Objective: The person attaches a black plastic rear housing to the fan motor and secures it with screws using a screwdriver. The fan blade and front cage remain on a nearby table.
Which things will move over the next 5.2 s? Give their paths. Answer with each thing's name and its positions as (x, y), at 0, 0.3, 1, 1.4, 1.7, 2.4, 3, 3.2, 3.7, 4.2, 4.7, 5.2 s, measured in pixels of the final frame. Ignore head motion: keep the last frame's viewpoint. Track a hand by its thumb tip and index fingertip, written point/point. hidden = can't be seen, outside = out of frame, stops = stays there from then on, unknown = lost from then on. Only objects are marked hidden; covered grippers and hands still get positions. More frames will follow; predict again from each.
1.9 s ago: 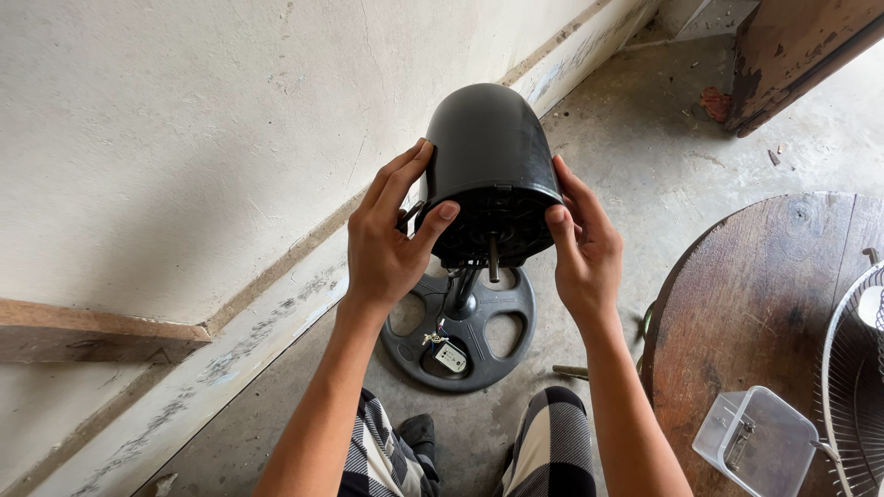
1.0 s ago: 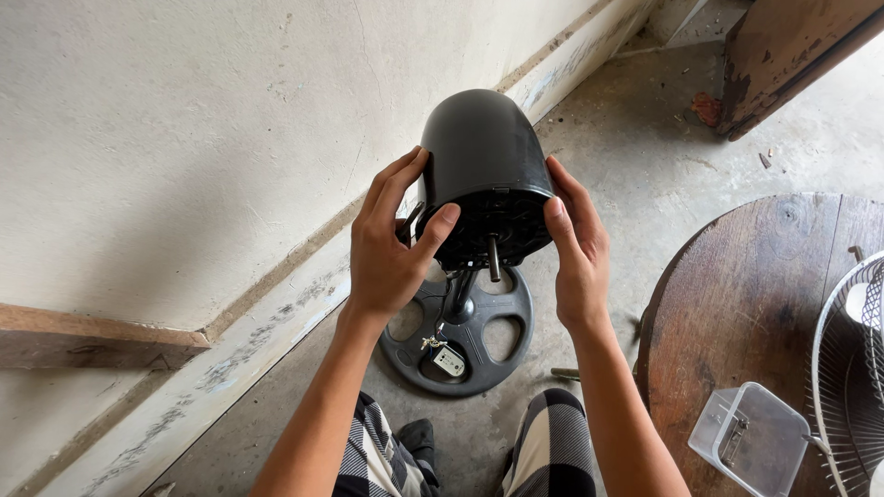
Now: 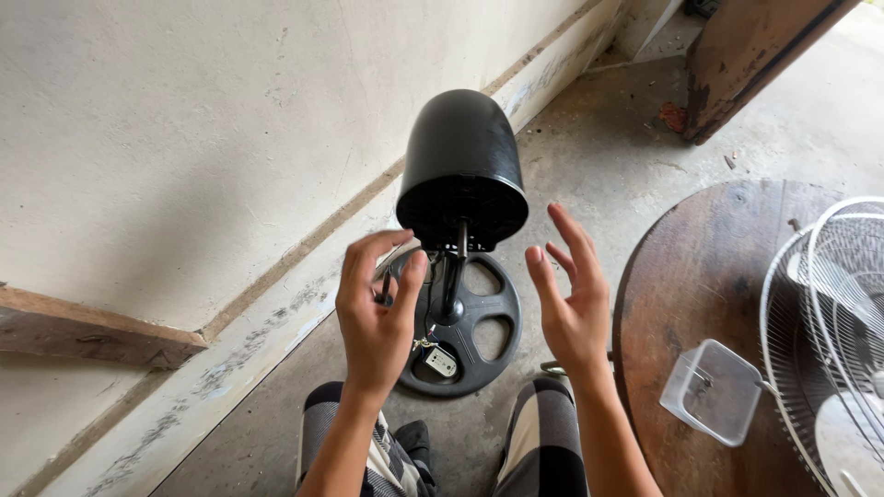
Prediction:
black-handled screwdriver: (384, 294) (470, 360) (680, 474) (685, 475) (711, 474) (709, 472) (708, 471) (730, 481) (676, 467) (614, 467) (570, 465) (523, 443)
small metal screw: hidden hidden hidden hidden hidden hidden hidden (754, 410) (651, 461) (579, 474) (524, 477) (474, 457)
left hand: (417, 259)/(411, 240) (482, 326)/(503, 330) (723, 437)/(723, 450) outside/(744, 452) (713, 422)/(713, 391) (712, 389)/(708, 391) (716, 386)/(729, 385) (744, 414)/(753, 404) (668, 472)/(680, 455) (591, 496)/(586, 476) (522, 496)/(518, 478) (463, 469)/(464, 458)
right hand: (532, 252)/(552, 207) (556, 345)/(565, 304) (653, 488)/(681, 438) (676, 491)/(678, 458) (699, 483)/(700, 455) (701, 484)/(706, 460) (699, 488)/(702, 462) (716, 494)/(708, 466) (646, 466)/(632, 450) (586, 472)/(572, 461) (539, 474)/(528, 461) (488, 458)/(482, 450)

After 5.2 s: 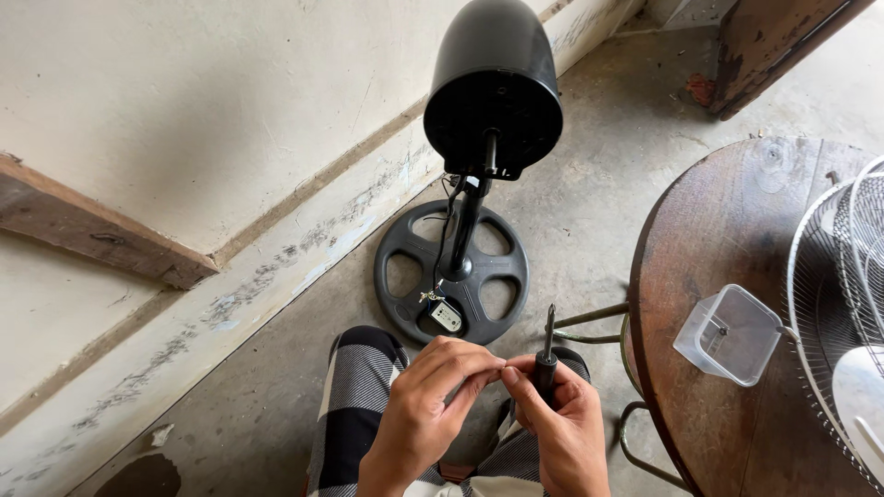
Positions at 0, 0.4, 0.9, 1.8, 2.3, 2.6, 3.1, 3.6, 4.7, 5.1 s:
black-handled screwdriver: (546, 363) (549, 333) (562, 308) (538, 269) (543, 294) (552, 294) (531, 262) (514, 236) (514, 226) (514, 222)
small metal screw: (500, 369) (502, 326) (519, 299) (499, 258) (503, 280) (511, 282) (493, 251) (481, 224) (480, 215) (483, 209)
left hand: (491, 373)/(493, 361) (430, 281)/(443, 291) (424, 184)/(450, 200) (409, 223)/(432, 236) (415, 245)/(436, 257) (417, 238)/(438, 248) (430, 186)/(455, 195) (450, 185)/(467, 195) (466, 201)/(474, 209) (470, 203)/(477, 211)
right hand: (511, 374)/(505, 369) (513, 335)/(511, 329) (526, 303)/(528, 298) (507, 270)/(504, 263) (513, 290)/(506, 285) (521, 290)/(516, 285) (503, 261)/(499, 255) (485, 233)/(485, 226) (488, 221)/(488, 215) (489, 216)/(484, 210)

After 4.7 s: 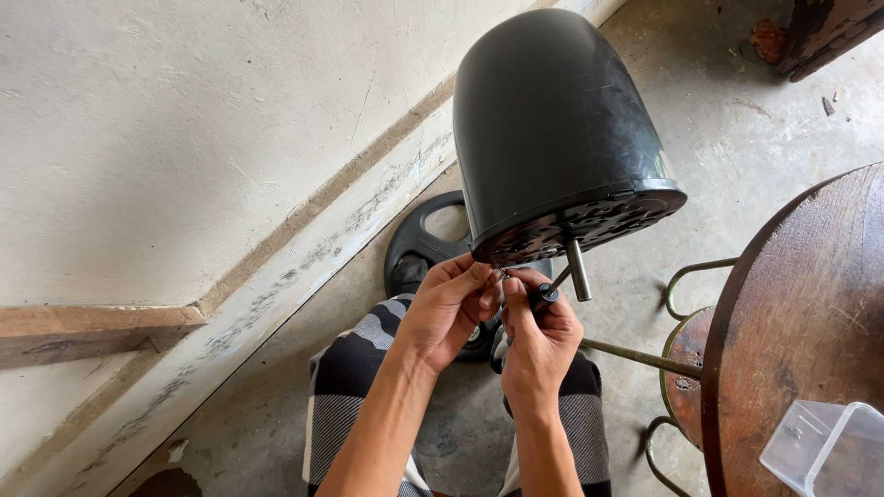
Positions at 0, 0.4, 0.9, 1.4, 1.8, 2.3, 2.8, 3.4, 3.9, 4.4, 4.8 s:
black-handled screwdriver: (547, 293) (549, 293) (550, 289) (550, 288) (551, 286) (557, 285) (550, 288) (545, 294) (553, 287) (564, 286) (559, 283)
small metal screw: (503, 275) (507, 273) (511, 269) (512, 269) (516, 269) stops
left hand: (485, 260)/(495, 269) (490, 262)/(500, 272) (495, 263)/(507, 266) (497, 264)/(511, 265) (500, 265)/(515, 265) stops
right hand: (513, 285)/(513, 274) (516, 283)/(509, 272) (522, 282)/(511, 276) (525, 280)/(511, 278) (528, 279)/(509, 281) (531, 283)/(518, 277) (515, 284)/(518, 271) (522, 282)/(520, 278) (531, 277)/(514, 282) stops

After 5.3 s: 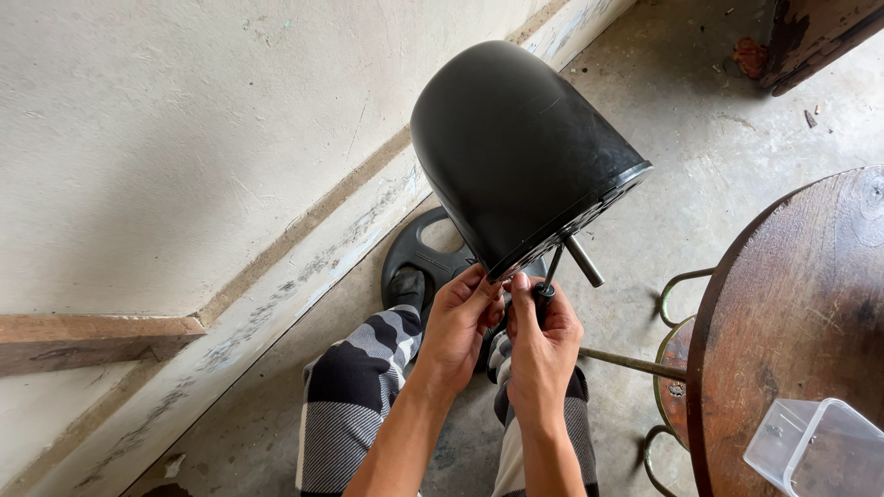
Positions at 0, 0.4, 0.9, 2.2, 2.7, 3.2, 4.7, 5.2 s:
black pedestal fan with domed motor housing: (522, 157) (522, 157) (519, 160) (513, 153) (512, 152) (511, 152) (503, 164) (516, 155)
black-handled screwdriver: (544, 291) (559, 290) (545, 295) (539, 336) (545, 338) (550, 335) (533, 326) (526, 327)
small metal screw: (510, 280) (513, 278) (510, 279) (503, 273) (503, 274) (503, 274) (492, 276) (492, 266)
left hand: (497, 275)/(513, 272) (499, 277)/(508, 281) (496, 278)/(506, 267) (493, 279)/(494, 281) (493, 281)/(495, 284) (493, 284)/(492, 287) (481, 281)/(480, 269) (480, 272)/(472, 281)
right hand: (522, 280)/(509, 286) (532, 282)/(524, 280) (519, 288)/(515, 285) (525, 345)/(539, 319) (534, 346)/(558, 328) (540, 342)/(556, 325) (516, 341)/(533, 332) (511, 335)/(526, 327)

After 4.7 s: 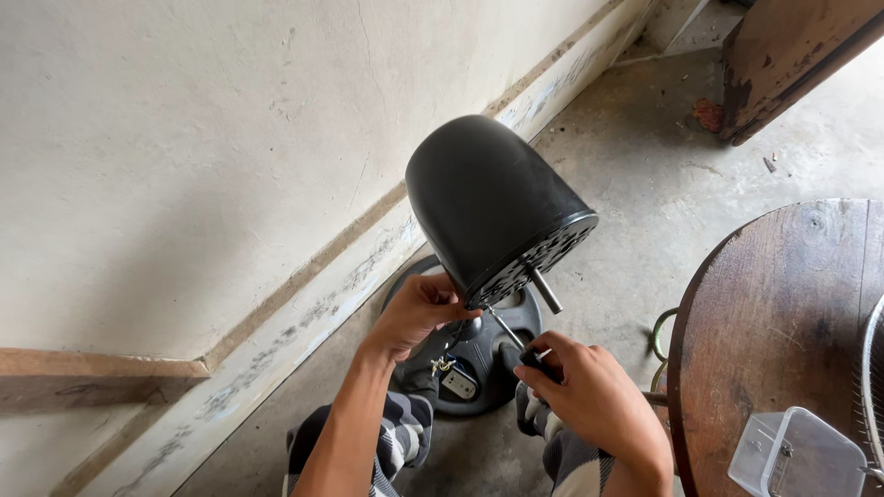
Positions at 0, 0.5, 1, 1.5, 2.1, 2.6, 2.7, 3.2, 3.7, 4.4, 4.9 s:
black-handled screwdriver: (529, 355) (523, 356) (533, 362) (535, 355) (544, 350) stops
right hand: (514, 369)/(530, 361) (509, 364)/(523, 356) (520, 367)/(538, 352) (524, 365)/(537, 344) (535, 361)/(543, 338) (540, 361)/(549, 339) (542, 358)/(549, 338) (532, 361)/(558, 346) (529, 359)/(551, 350) (535, 357)/(541, 353) (542, 349)/(535, 356)

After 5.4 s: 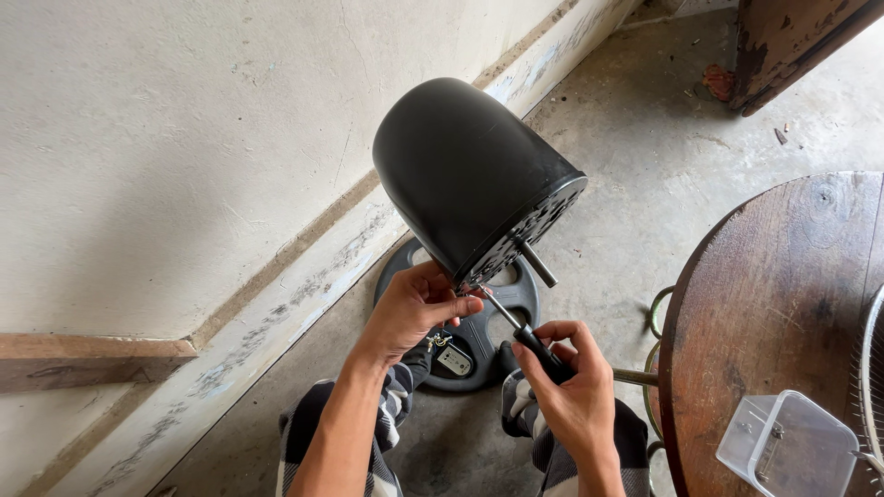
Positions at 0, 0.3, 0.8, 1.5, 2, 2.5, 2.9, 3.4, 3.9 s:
black-handled screwdriver: (528, 338) (523, 337) (518, 338) (516, 341) (517, 341) (516, 338) (514, 338) (509, 339) (498, 344)
left hand: (480, 305)/(479, 286) (484, 305)/(481, 283) (486, 303)/(476, 287) (483, 301)/(475, 285) (486, 302)/(474, 284) (484, 305)/(482, 275) (483, 307)/(475, 287) (484, 310)/(489, 304) (480, 307)/(481, 306)
right hand: (521, 347)/(537, 338) (516, 348)/(531, 337) (512, 350)/(527, 338) (513, 351)/(523, 340) (516, 349)/(522, 340) (519, 345)/(520, 340) (518, 343)/(514, 342) (520, 341)/(508, 345) (489, 366)/(494, 355)

